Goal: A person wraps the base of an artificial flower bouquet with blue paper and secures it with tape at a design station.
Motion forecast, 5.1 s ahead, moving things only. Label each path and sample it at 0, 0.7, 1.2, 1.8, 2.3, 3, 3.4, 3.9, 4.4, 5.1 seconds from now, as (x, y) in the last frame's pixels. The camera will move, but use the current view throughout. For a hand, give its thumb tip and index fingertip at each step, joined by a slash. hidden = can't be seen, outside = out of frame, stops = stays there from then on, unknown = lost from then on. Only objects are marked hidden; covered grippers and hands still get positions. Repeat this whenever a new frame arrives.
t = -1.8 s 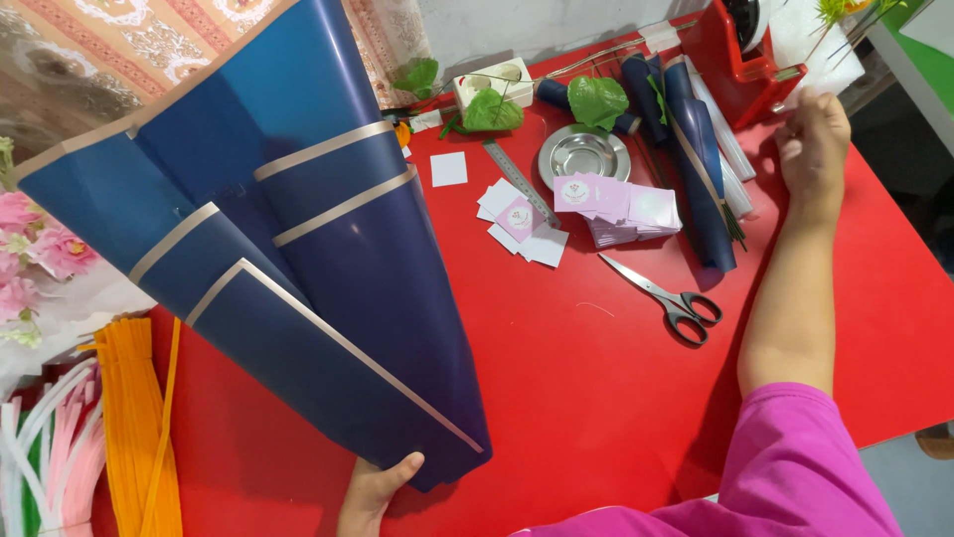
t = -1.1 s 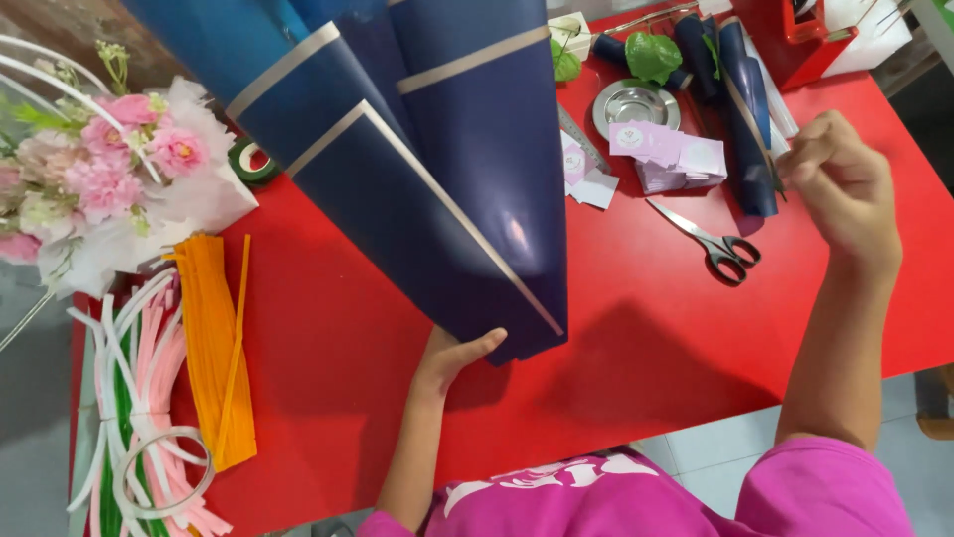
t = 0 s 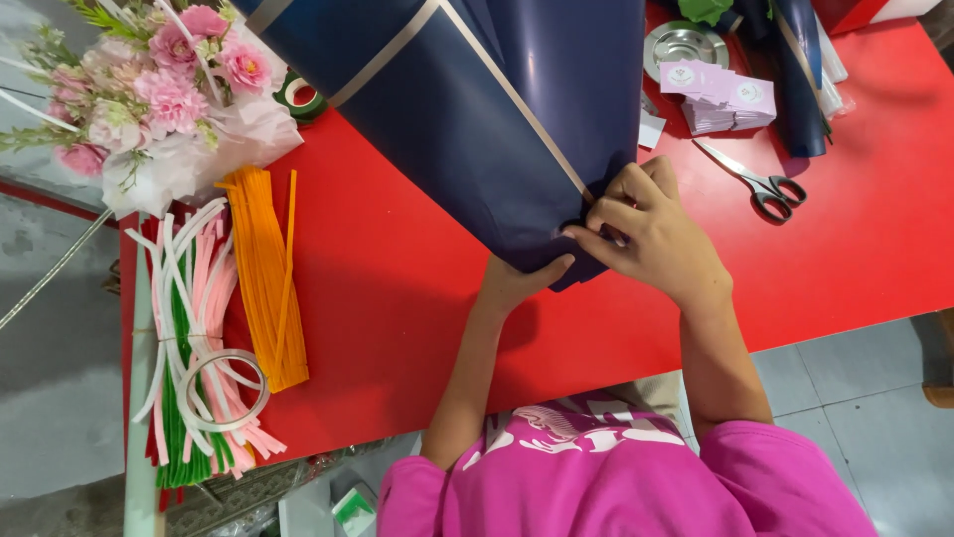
artificial flower bouquet in navy wrapping: (477, 90) (467, 87) (489, 95) (467, 94) (461, 98) (444, 84) (443, 86) (643, 75) (659, 71) (528, 147)
left hand: (566, 262)/(554, 234) (567, 277)/(553, 254) (562, 280)/(547, 263) (567, 275)/(547, 250) (572, 271)/(550, 246) (560, 250)/(538, 223) (561, 280)/(526, 219) (587, 291)/(579, 221) (543, 331)/(561, 293) (433, 189)/(469, 170)
right hand: (564, 229)/(590, 227) (578, 228)/(634, 196) (621, 227)/(640, 188) (581, 236)/(683, 139) (568, 253)/(670, 149) (558, 273)/(578, 207) (533, 278)/(571, 188) (572, 254)/(594, 207) (610, 288)/(631, 236) (583, 323)/(592, 259)

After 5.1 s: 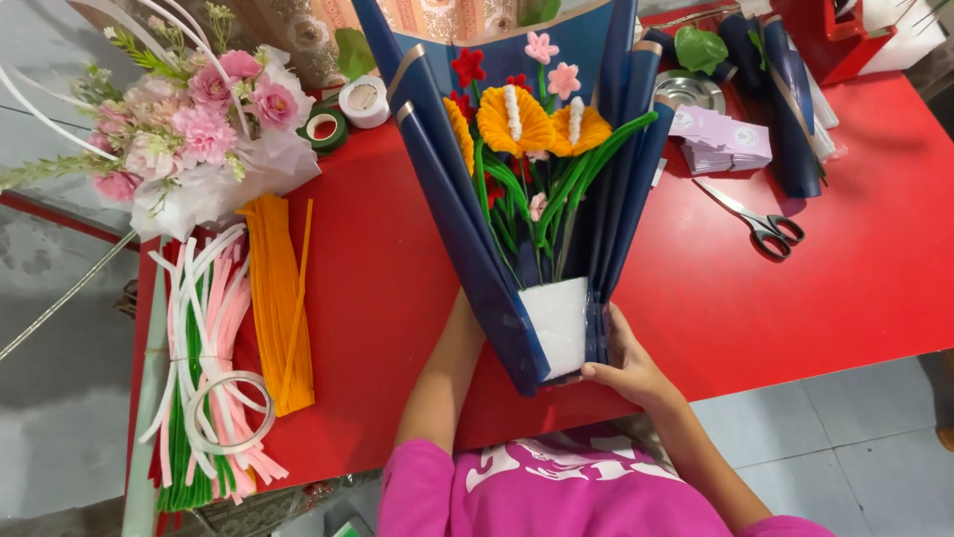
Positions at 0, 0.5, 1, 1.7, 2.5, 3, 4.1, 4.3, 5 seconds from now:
artificial flower bouquet in navy wrapping: (537, 194) (527, 194) (521, 218) (527, 242) stops
navy wrapping paper sheet with gold edge: (789, 112) (789, 112) (789, 112) (789, 112) (789, 112) (789, 112) (818, 81) (826, 80) (899, 53)
artificial green leaf stem: (699, 49) (699, 49) (699, 49) (699, 49) (699, 49) (699, 49) (781, 23) (803, 22) (836, 43)
left hand: (446, 233)/(480, 216) (401, 187)/(432, 172) (336, 112)/(368, 101) (378, 108)/(396, 94) (568, 377)/(590, 340) (501, 351)/(512, 321) (497, 326)/(506, 300) (497, 324)/(505, 299) (602, 291)/(619, 274)
right hand: (589, 365)/(597, 301) (603, 349)/(622, 308) (624, 366)/(633, 312) (628, 354)/(636, 318) (618, 369)/(615, 321) (800, 188)/(792, 176) (892, 20)/(891, 45) (879, 27)/(882, 41) outside/(939, 13)

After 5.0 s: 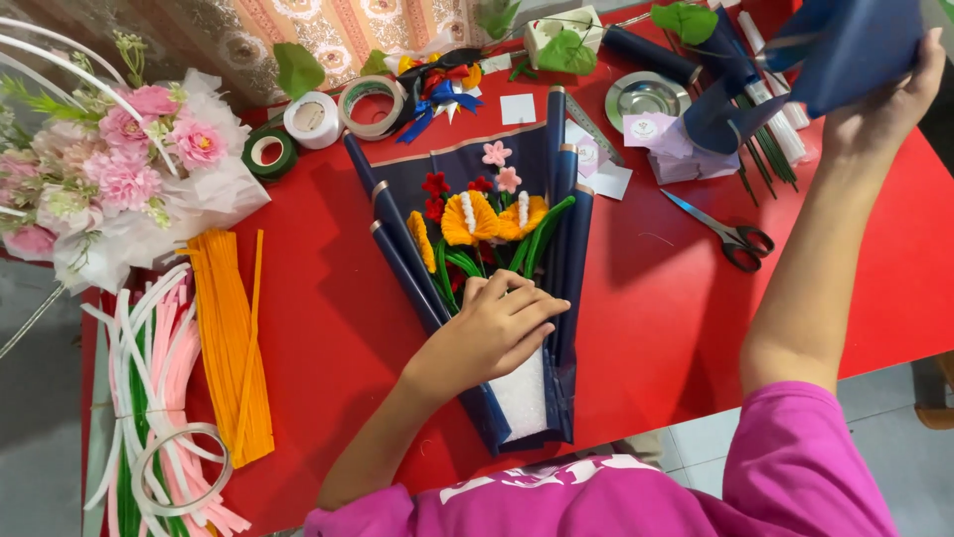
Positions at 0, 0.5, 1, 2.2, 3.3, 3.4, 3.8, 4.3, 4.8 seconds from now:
navy wrapping paper sheet with gold edge: (857, 52) (910, 102) (876, 111) (751, 192) (726, 175) (734, 175) (738, 172) (820, 147) (831, 160)
artificial green leaf stem: (790, 45) (832, 71) (815, 34) (773, 109) (777, 140) (784, 141) (789, 141) (757, 116) (765, 7)
left hand: (549, 326)/(567, 306) (591, 262)/(601, 243) (759, 105)/(775, 30) (733, 61)/(731, 71) (757, 112)/(767, 128) (755, 119)/(760, 137) (763, 127)/(756, 142) (725, 107)/(733, 119) outside
right hand: (937, 34)/(900, 5) (945, 104)/(915, 38) (923, 119)/(911, 78) (782, 140)/(797, 138) (808, 116)/(814, 142) (821, 119)/(823, 141) (829, 121)/(828, 144) (912, 117)/(901, 144) (925, 119)/(917, 144)

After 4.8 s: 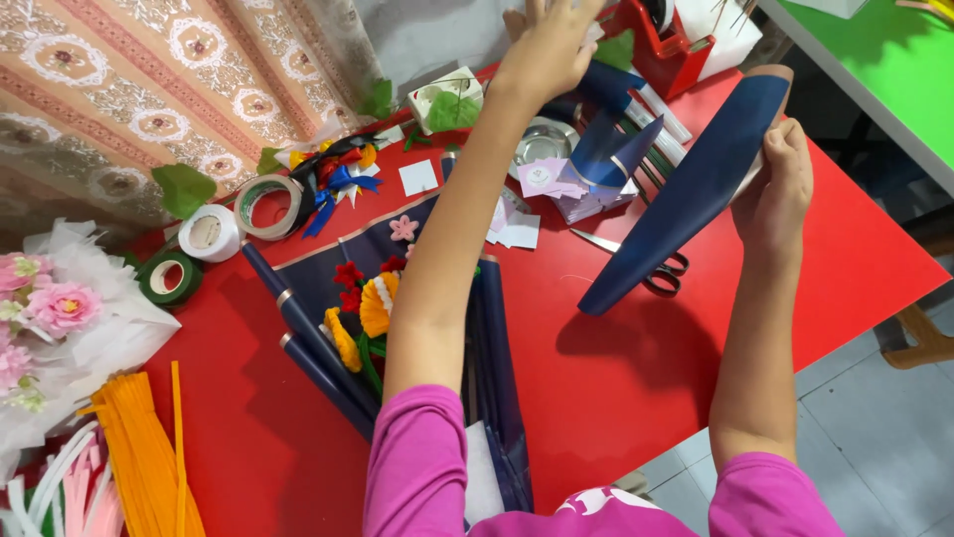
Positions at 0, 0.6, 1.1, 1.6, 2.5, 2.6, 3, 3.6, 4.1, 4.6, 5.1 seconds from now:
navy wrapping paper sheet with gold edge: (698, 186) (636, 322) (543, 467) (482, 468) (525, 429) (522, 441) (484, 492) (477, 498) (475, 485) stops
left hand: (586, 39)/outside (583, 272)/(612, 206) (472, 399)/(490, 353) (370, 484)/(384, 415) outside/(481, 474) (442, 525)/(449, 467) (424, 514)/(440, 495) (433, 505)/(447, 485) (368, 500)/(355, 456) (366, 502)/(386, 489) (370, 498)/(398, 475)
right hand: (769, 133)/(770, 155) (674, 227)/(679, 244) (572, 428)/(552, 369) (582, 442)/(545, 377) (570, 390)/(580, 329) (584, 400)/(598, 341) (578, 475)/(569, 464) (556, 438)/(535, 412) (565, 435)/(548, 396) (562, 424)/(547, 399) (557, 425)/(538, 408)

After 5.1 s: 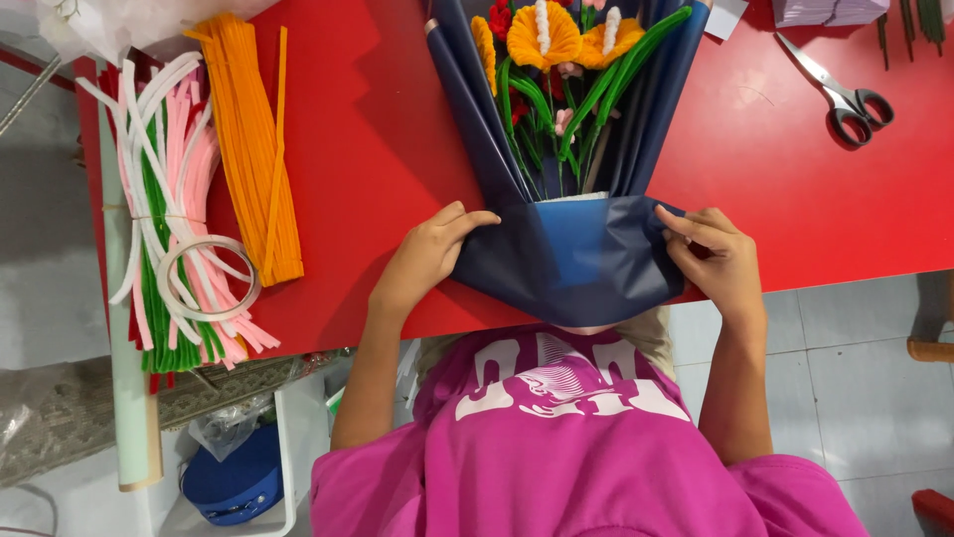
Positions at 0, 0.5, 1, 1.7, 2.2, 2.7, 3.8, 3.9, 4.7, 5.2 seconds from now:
left hand: (462, 233)/(499, 220) (458, 234)/(503, 220) (455, 243)/(489, 234) (460, 242)/(490, 233) (461, 251)/(481, 242) (472, 248)/(484, 245) (589, 290)/(619, 258) stops
right hand: (666, 238)/(660, 210) (674, 242)/(656, 217) (676, 246)/(655, 223) (668, 247)/(648, 224) (667, 233)/(649, 213) (666, 232)/(639, 217) (676, 233)/(652, 213) (668, 235)/(659, 221) (657, 259)/(657, 232) (672, 249)/(681, 208)

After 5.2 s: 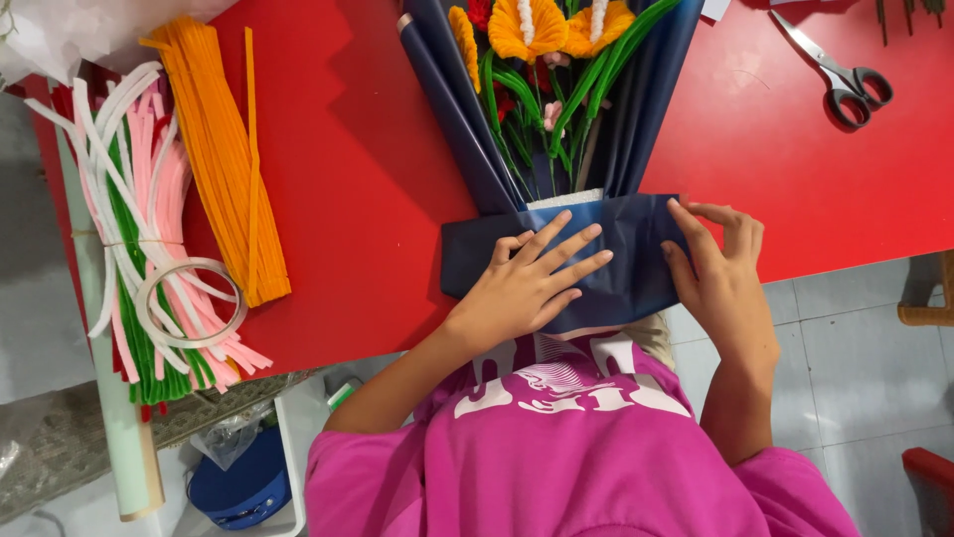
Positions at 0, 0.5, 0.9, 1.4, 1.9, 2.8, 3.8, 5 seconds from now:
navy wrapping paper sheet with gold edge: (563, 263) (569, 263) (564, 261) (565, 258) (565, 258) (561, 253) (551, 261) (543, 261)
left hand: (579, 291)/(612, 256) (582, 289)/(611, 254) (581, 288)/(611, 251) (565, 282)/(581, 235) (551, 284)/(553, 223) (522, 273)/(523, 214) (469, 293)/(444, 231) (456, 276)/(467, 237)
right hand: (666, 243)/(674, 201) (590, 282)/(612, 222) (597, 282)/(627, 218) (608, 270)/(635, 202) (603, 269)/(629, 204) (607, 245)/(594, 211) (603, 253)/(562, 255) (562, 260)/(546, 217)

